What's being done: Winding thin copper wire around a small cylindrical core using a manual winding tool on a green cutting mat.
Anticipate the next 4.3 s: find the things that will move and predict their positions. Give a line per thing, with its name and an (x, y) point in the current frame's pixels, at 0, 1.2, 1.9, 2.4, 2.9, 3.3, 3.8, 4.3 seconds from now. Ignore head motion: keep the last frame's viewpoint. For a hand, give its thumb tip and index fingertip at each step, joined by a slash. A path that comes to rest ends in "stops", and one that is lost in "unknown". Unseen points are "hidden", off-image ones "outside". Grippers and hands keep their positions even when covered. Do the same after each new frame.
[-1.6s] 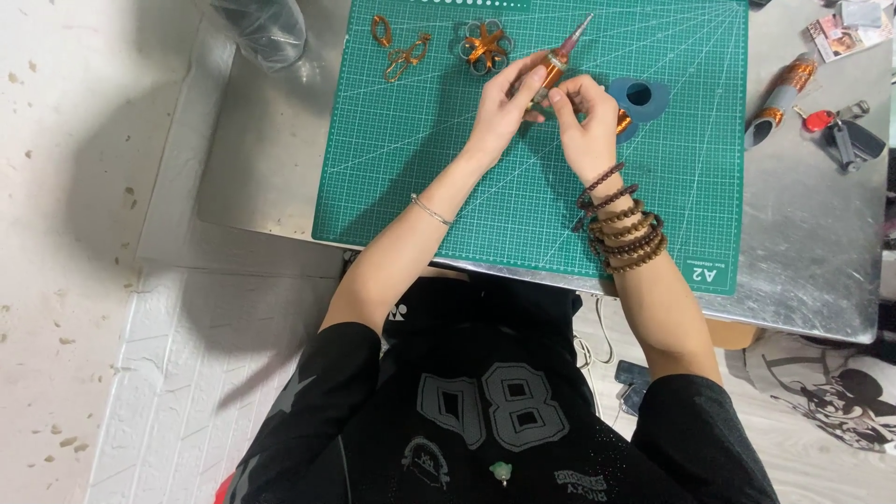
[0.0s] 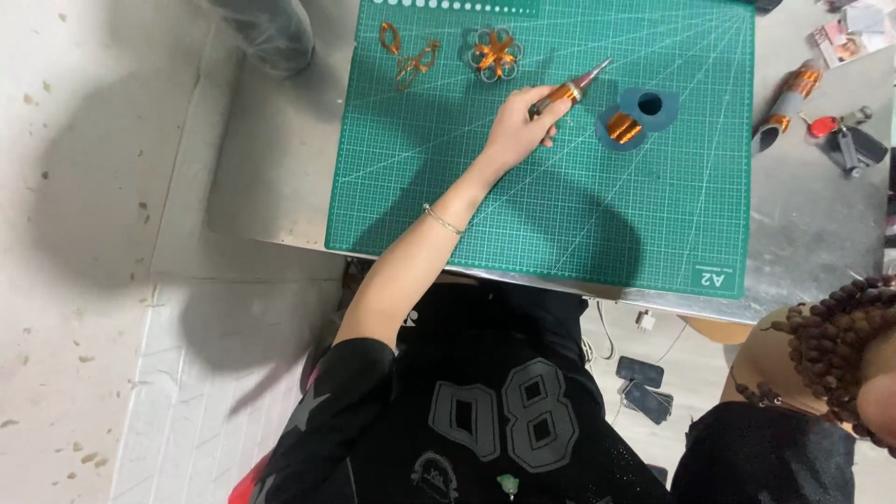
pointed winding tool wrapped in copper wire: (567, 92) (569, 119) (551, 84) (563, 77) (540, 54) (547, 63) (553, 69) (551, 80)
left hand: (569, 105)/(563, 91) (574, 119)/(569, 115) (559, 95)/(556, 93) (561, 86)/(556, 75) (540, 69)/(538, 43) (548, 75)/(551, 60) (553, 80)/(550, 59) (535, 72)/(549, 84)

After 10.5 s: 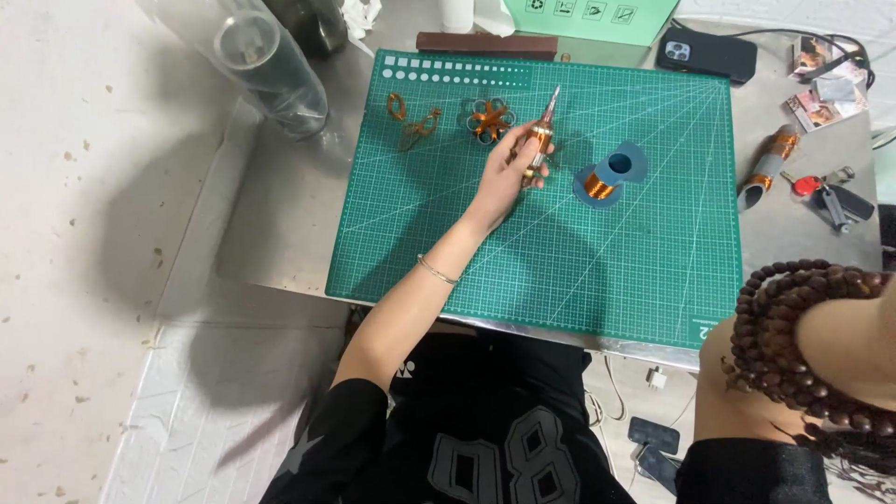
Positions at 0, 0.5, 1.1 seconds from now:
pointed winding tool wrapped in copper wire: (540, 140) (528, 146) (538, 173)
left hand: (535, 140)/(541, 122) (518, 152)/(530, 138) (531, 177)/(539, 156)

